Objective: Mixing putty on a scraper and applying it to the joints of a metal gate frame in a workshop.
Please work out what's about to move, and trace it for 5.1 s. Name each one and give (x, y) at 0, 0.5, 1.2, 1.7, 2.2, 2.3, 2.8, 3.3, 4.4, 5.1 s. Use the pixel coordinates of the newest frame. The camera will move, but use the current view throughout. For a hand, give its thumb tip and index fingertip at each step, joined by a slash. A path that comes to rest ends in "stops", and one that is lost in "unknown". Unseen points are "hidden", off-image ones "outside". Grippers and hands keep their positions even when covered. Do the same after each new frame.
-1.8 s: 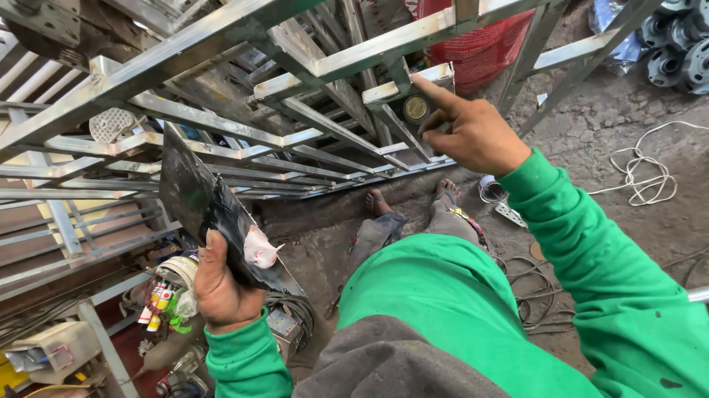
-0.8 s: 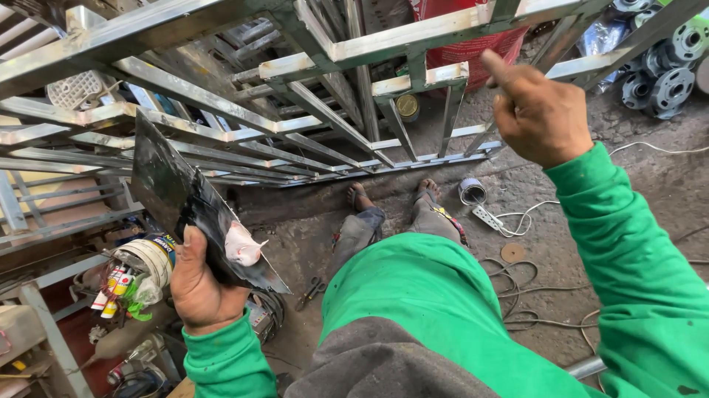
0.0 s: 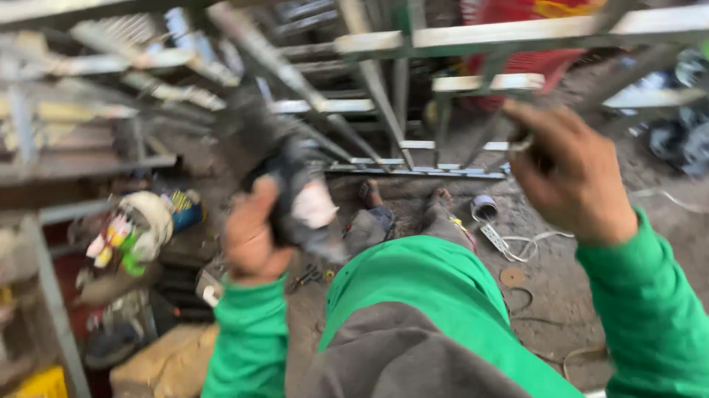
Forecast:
metal scraper plates with pink putty: (279, 171) (328, 178) (266, 165) (254, 170) (251, 170) (251, 170) (251, 180) (229, 196) (190, 195) (106, 225)
left hand: (270, 182)/(278, 163) (318, 191)/(326, 164) (259, 181)/(262, 162) (250, 180)/(249, 177) (245, 186)/(245, 170) (245, 184)/(247, 169) (242, 195)/(246, 180) (225, 216)/(224, 196) (177, 203)/(187, 180) (93, 238)/(105, 222)
right hand: (512, 154)/(504, 110) (404, 227)/(353, 195) (459, 123)/(454, 80) (439, 108)/(448, 76) (468, 108)/(478, 69) (475, 106)/(485, 68) (475, 129)/(470, 83) (486, 132)/(481, 74) (325, 246)/(303, 206) (169, 115)/(170, 89)

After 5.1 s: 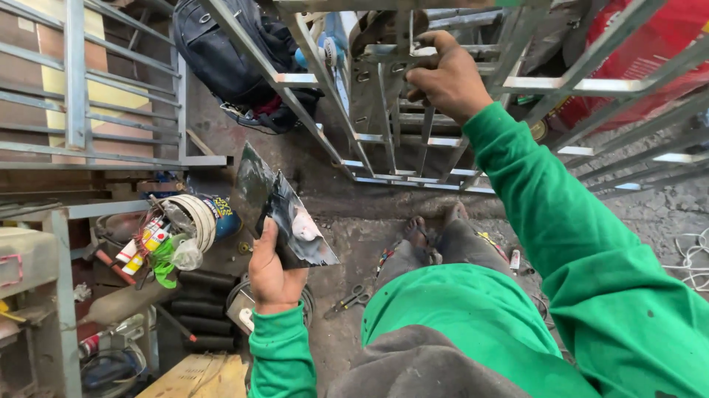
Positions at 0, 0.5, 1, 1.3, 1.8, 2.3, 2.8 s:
metal scraper plates with pink putty: (280, 208) (277, 163) (237, 112) (234, 93) (242, 115) (220, 120) (250, 117)
left hand: (268, 222)/(276, 204) (265, 176)/(268, 158) (225, 123)/(233, 112) (222, 105)/(233, 96) (229, 127)/(237, 120) (211, 134)/(221, 122) (237, 125)/(258, 115)
right hand: (409, 76)/(413, 48) (410, 100)/(413, 41) (406, 88)/(415, 42) (386, 103)/(387, 72) (419, 69)/(412, 49) (380, 102)/(383, 68) (293, 161)/(263, 131)

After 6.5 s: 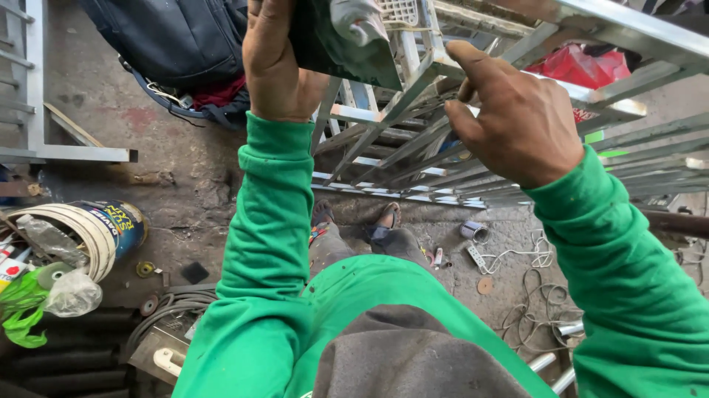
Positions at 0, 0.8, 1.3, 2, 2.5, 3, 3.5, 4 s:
metal scraper plates with pink putty: hidden hidden hidden (313, 95) (471, 221) (487, 238) (486, 240) (457, 277)
right hand: (450, 105)/(452, 46) (442, 96)/(435, 54) (435, 133)/(429, 90) (513, 261)/(509, 240) (545, 299)/(538, 273) (562, 283)/(560, 255) (553, 274)/(553, 242) (594, 126)/(632, 81)

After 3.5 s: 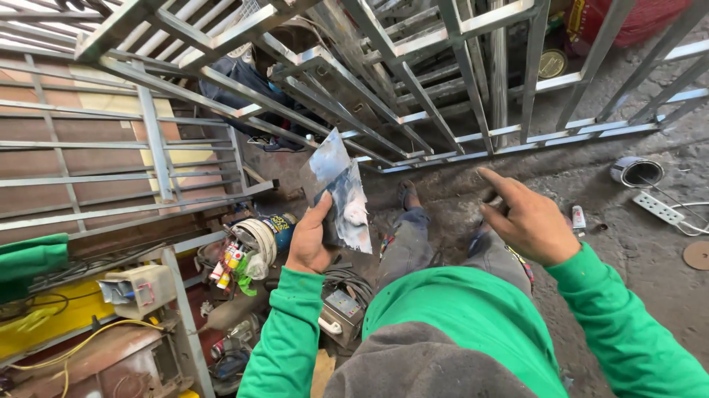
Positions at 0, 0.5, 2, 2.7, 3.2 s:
metal scraper plates with pink putty: (338, 188) (293, 225) (306, 197) (236, 231) (233, 228)
left hand: (328, 194)/(339, 187) (284, 232)/(296, 220) (294, 207)/(307, 197) (226, 240)/(237, 226) (223, 235)/(234, 222)
right hand: (482, 209)/(479, 167) (360, 32)/outside (382, 240)/(327, 216) outside (241, 37)/outside

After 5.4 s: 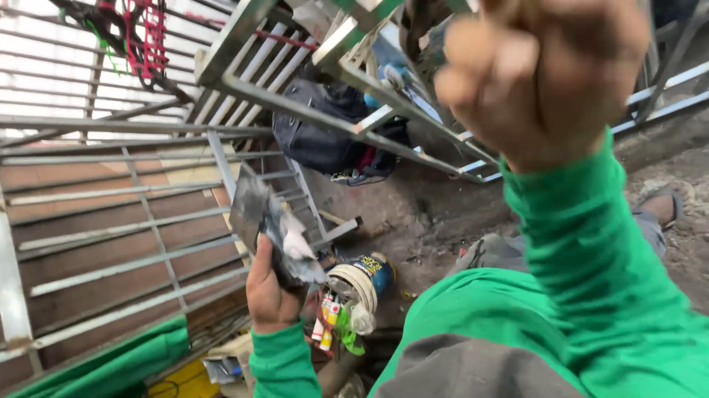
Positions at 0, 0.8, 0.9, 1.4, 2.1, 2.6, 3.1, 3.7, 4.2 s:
metal scraper plates with pink putty: (271, 229) (350, 214) (345, 212) (264, 225) (260, 264) (255, 272) (306, 275) (313, 250) (239, 258)
left hand: (264, 240)/(276, 220) (340, 221)/(352, 213) (335, 218)/(349, 211) (251, 236)/(268, 225) (251, 273)/(259, 255) (246, 281)/(254, 262) (294, 289)/(296, 266) (303, 262)/(309, 245) (231, 265)/(241, 251)
right hand: (509, 54)/(473, 46) (422, 272)/(363, 241) (423, 263)/(368, 238) (376, 109)/(353, 37) (299, 50)/outside (308, 40)/outside (380, 281)/(318, 264) (379, 301)/(326, 283) (268, 140)/(267, 109)

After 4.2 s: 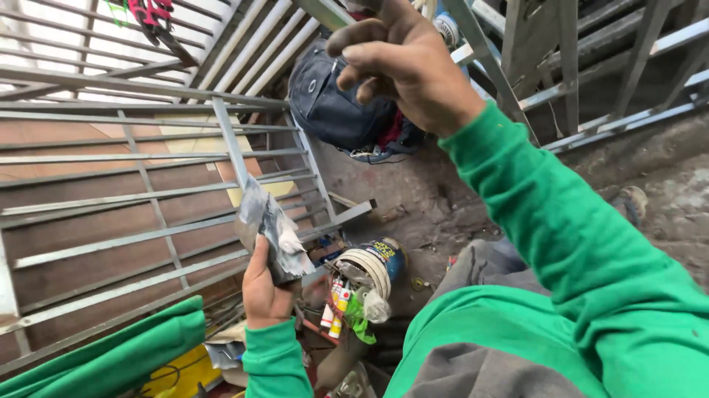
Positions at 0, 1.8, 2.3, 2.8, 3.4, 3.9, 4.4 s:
metal scraper plates with pink putty: (269, 230) (241, 236) hidden hidden (348, 176) (352, 191) (321, 195)
left hand: (261, 237)/(271, 222) (233, 237)/(260, 247) unknown
right hand: (348, 58)/(348, 15) outside outside outside (422, 233)/(387, 194) (417, 262)/(379, 223) (509, 261)/(495, 212)

